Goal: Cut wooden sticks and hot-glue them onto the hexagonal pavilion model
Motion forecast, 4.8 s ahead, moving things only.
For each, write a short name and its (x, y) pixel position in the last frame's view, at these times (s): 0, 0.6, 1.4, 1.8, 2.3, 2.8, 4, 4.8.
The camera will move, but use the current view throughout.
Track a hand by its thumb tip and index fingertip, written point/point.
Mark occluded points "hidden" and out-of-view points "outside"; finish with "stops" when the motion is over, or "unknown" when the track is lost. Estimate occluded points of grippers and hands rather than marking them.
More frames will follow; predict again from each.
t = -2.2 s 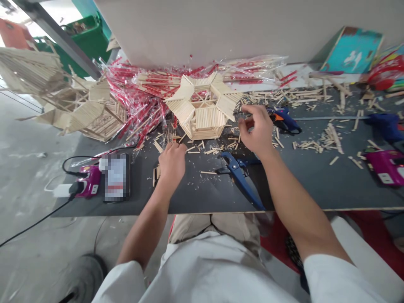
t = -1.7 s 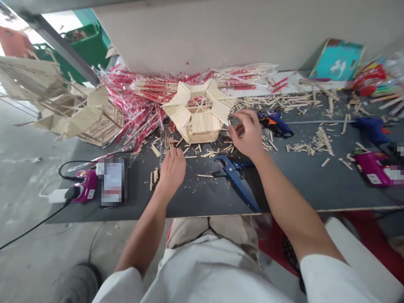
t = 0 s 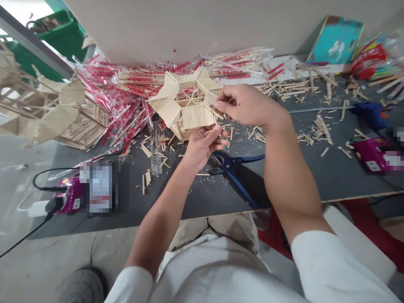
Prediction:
short wooden stick: (213, 111) (215, 112) (213, 115) (215, 119) (215, 122) (215, 121) (210, 146) (210, 149)
left hand: (222, 125)/(221, 130) (220, 124)/(221, 129) (216, 125)/(221, 127) (215, 126)/(220, 124) (216, 126)/(221, 123) (216, 125)/(220, 124) (209, 148)/(214, 150) (209, 151)/(212, 160)
right hand: (208, 107)/(217, 111) (208, 110)/(216, 110) (213, 117)/(214, 111) (212, 116)/(215, 110) (215, 116)/(214, 111) (216, 114)/(213, 108) (209, 148)/(215, 146) (210, 152)/(215, 149)

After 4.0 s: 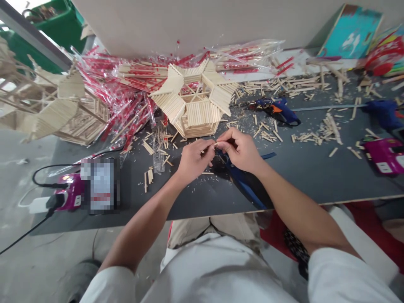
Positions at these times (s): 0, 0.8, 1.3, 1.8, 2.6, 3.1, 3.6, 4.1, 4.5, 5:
blue cutting pliers: (243, 178) (243, 178) (243, 178) (243, 178) (243, 178) (243, 178) (243, 178) (243, 178) (243, 174) (257, 162)
short wooden stick: (215, 145) (215, 147) (216, 147) (217, 145) (219, 142) (225, 155) (219, 147) (219, 141) stops
left hand: (214, 147)/(219, 149) (214, 149)/(217, 159) (213, 151)/(218, 155) (213, 148)/(221, 151) (223, 147)/(222, 150) (213, 149)/(219, 137) (212, 150)/(217, 146) (208, 146)/(211, 143) stops
right hand: (215, 147)/(220, 145) (215, 150)/(221, 147) (217, 148)/(221, 149) (218, 147)/(221, 146) (220, 142)/(215, 139) (222, 151)/(223, 155) (223, 146)/(222, 149) (228, 145)/(232, 142) (244, 195)/(251, 158) (256, 175)/(257, 174)

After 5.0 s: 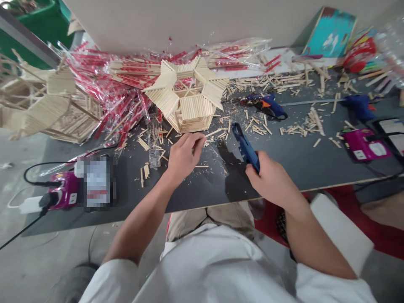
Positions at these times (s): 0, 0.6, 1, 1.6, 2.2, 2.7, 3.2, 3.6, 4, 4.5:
blue cutting pliers: (249, 152) (224, 157) (224, 158) (222, 158) (221, 156) (216, 154) (216, 154) (230, 151) (231, 159) (231, 155)
short wooden stick: (213, 134) (211, 140) (212, 140) (210, 141) (208, 140) (207, 142) (206, 142) (206, 142) (211, 143) (204, 139)
left hand: (203, 141)/(205, 139) (207, 143)/(209, 143) (207, 144)/(209, 143) (206, 144)/(208, 143) (206, 142)/(206, 146) (205, 147)/(204, 151) (206, 145)/(205, 153) (204, 143)/(205, 148) (213, 145)/(214, 152) (203, 145)/(204, 147)
right hand: (248, 165)/(249, 165) (224, 169)/(223, 161) (224, 171)/(223, 166) (222, 173)/(222, 168) (217, 168)/(220, 172) (219, 166)/(218, 174) (222, 163)/(220, 174) (234, 162)/(234, 170) (227, 166)/(243, 151) (203, 142)/(206, 140)

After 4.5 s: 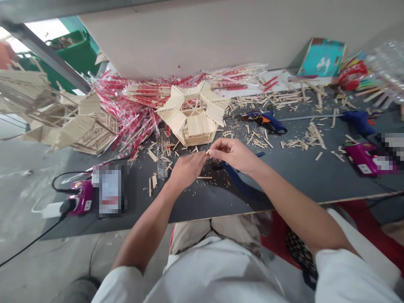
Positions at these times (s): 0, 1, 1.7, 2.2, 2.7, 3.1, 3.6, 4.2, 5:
blue glue gun with orange trigger: (268, 120) (268, 120) (262, 117) (275, 100) (264, 92) (251, 83) (237, 95) stops
short wooden stick: (208, 152) (209, 157) (198, 111) (181, 111) (181, 112) hidden hidden hidden hidden
left hand: (207, 158)/(208, 159) (211, 163)/(211, 155) (201, 119)/(195, 110) (187, 118)/(180, 111) (185, 118)/(180, 112) (196, 122)/(192, 115) (198, 124)/(196, 119) stops
right hand: (207, 156)/(210, 154) (212, 158)/(213, 159) (264, 122)/(267, 122) (272, 107)/(276, 106) unknown

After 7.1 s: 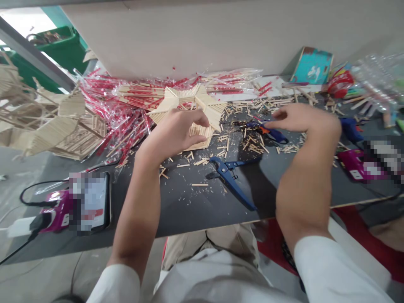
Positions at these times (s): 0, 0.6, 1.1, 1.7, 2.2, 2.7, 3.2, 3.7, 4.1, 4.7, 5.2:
short wooden stick: hidden (207, 127) (209, 124) (209, 117) (212, 125) stops
left hand: (208, 137)/(206, 129) (215, 133)/(198, 121) (215, 125)/(202, 121) (211, 113)/(203, 109) (210, 118)/(205, 118) (206, 122)/(205, 123) (204, 120)/(203, 122) (211, 125)/(212, 117) (209, 124)/(210, 118) (206, 124)/(209, 121) (207, 128)/(208, 125)
right hand: (264, 124)/(274, 120) (209, 133)/(202, 129) (216, 127)/(202, 128) (211, 127)/(203, 113) (218, 133)/(214, 131) (219, 134)/(215, 135) (218, 132)/(211, 123) (221, 134)/(217, 130) (215, 136)/(213, 129) stops

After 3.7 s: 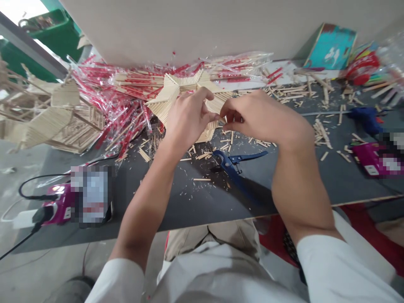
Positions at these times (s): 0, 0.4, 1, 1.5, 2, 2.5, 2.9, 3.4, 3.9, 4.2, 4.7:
left hand: (214, 116)/(215, 106) (212, 115)/(213, 108) (209, 115)/(212, 112) (209, 119)/(211, 115) stops
right hand: (225, 126)/(220, 121) (218, 128)/(216, 120) (218, 127)/(218, 121) (217, 127)/(219, 122) (220, 120)/(216, 120) (217, 123)/(214, 120) (218, 130)/(217, 122) (217, 129)/(210, 120) (216, 131)/(213, 121) stops

